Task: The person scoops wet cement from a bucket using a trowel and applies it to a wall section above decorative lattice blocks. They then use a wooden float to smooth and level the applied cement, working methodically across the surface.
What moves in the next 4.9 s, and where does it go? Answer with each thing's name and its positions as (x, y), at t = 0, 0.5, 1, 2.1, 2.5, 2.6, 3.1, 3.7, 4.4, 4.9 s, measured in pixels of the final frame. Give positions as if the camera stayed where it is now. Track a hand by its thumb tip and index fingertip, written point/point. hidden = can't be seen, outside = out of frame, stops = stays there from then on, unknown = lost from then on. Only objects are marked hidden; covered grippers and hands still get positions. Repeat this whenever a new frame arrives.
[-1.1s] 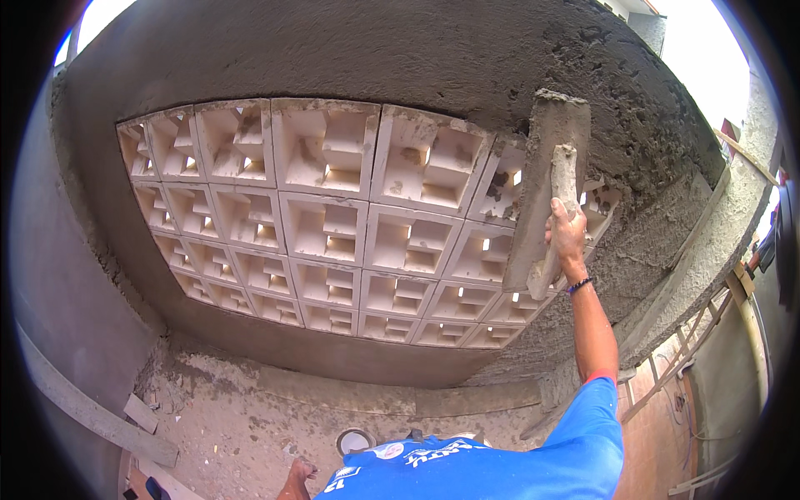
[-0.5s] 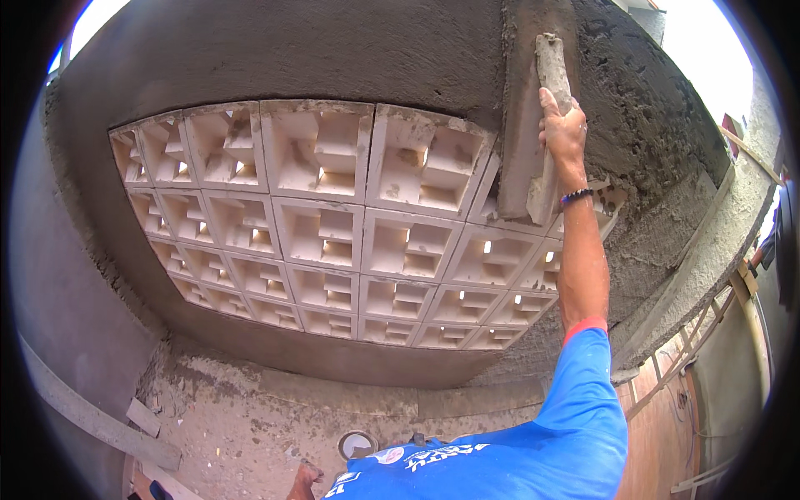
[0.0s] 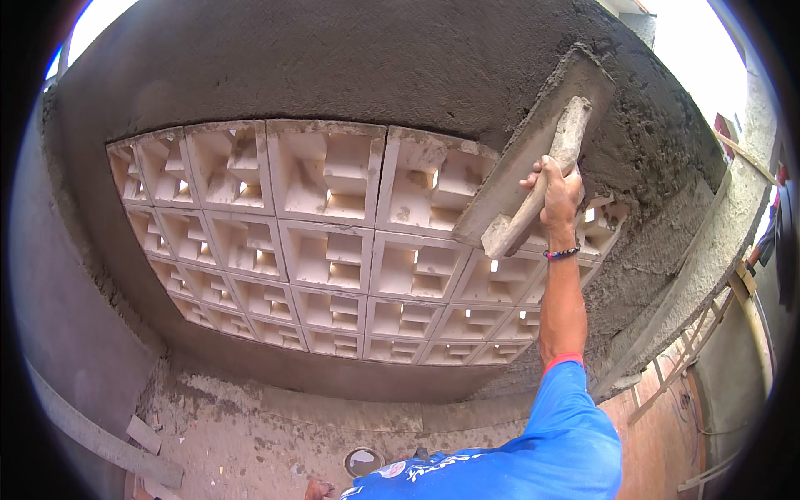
wooden plastering float: (538, 152) (550, 128) (549, 139) (556, 107) (543, 131) (549, 107) (540, 136) (533, 132) (530, 125) (532, 121)
left hand: (333, 483)/(332, 481) (323, 472)/(324, 474) (324, 469)/(327, 470) (319, 486)/(321, 481) (322, 467)/(323, 469) (323, 472)/(321, 473) stops
right hand: (549, 152)/(547, 155) (565, 108)/(566, 115) (567, 123)/(567, 130) (575, 75)/(572, 83) (559, 107)/(558, 113) (569, 78)/(568, 86) (559, 113)/(556, 120) (554, 110)/(551, 117) (558, 89)/(553, 99) (562, 85)/(556, 96)

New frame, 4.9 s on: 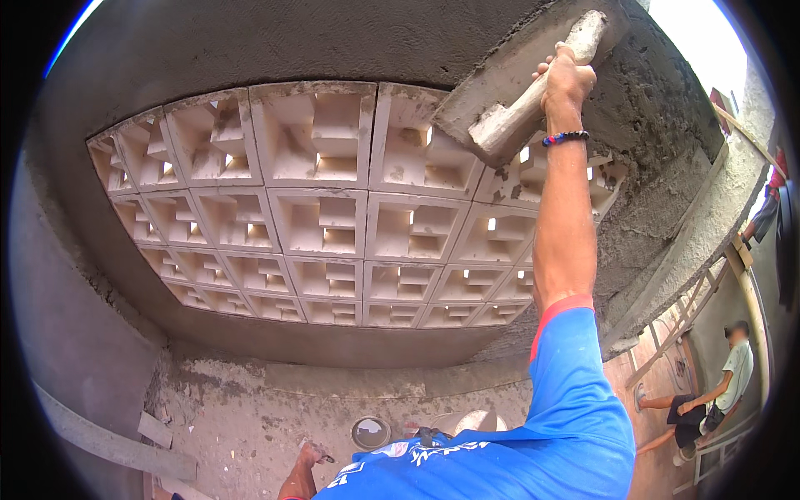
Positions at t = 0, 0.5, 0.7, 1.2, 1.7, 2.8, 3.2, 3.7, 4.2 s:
wooden plastering float: (529, 77) (528, 73) (528, 69) (517, 85) (512, 62) (544, 172) (512, 185) (505, 268) (489, 284)
left hand: (330, 448)/(331, 443) (322, 444)/(321, 444) (314, 451)/(313, 445) (323, 462)/(322, 459) (324, 446)/(324, 447) (330, 457)/(329, 458) (333, 463)/(332, 466) (326, 443)/(326, 450) (293, 445)/(275, 441)
right hand: (560, 43)/(554, 54) (563, 39)/(557, 50) (564, 32)/(556, 43) (534, 57)/(536, 68) (527, 21)/(532, 33) (547, 196)/(544, 191) (503, 202)/(505, 203) (511, 277)/(506, 279) (495, 306)/(492, 292)

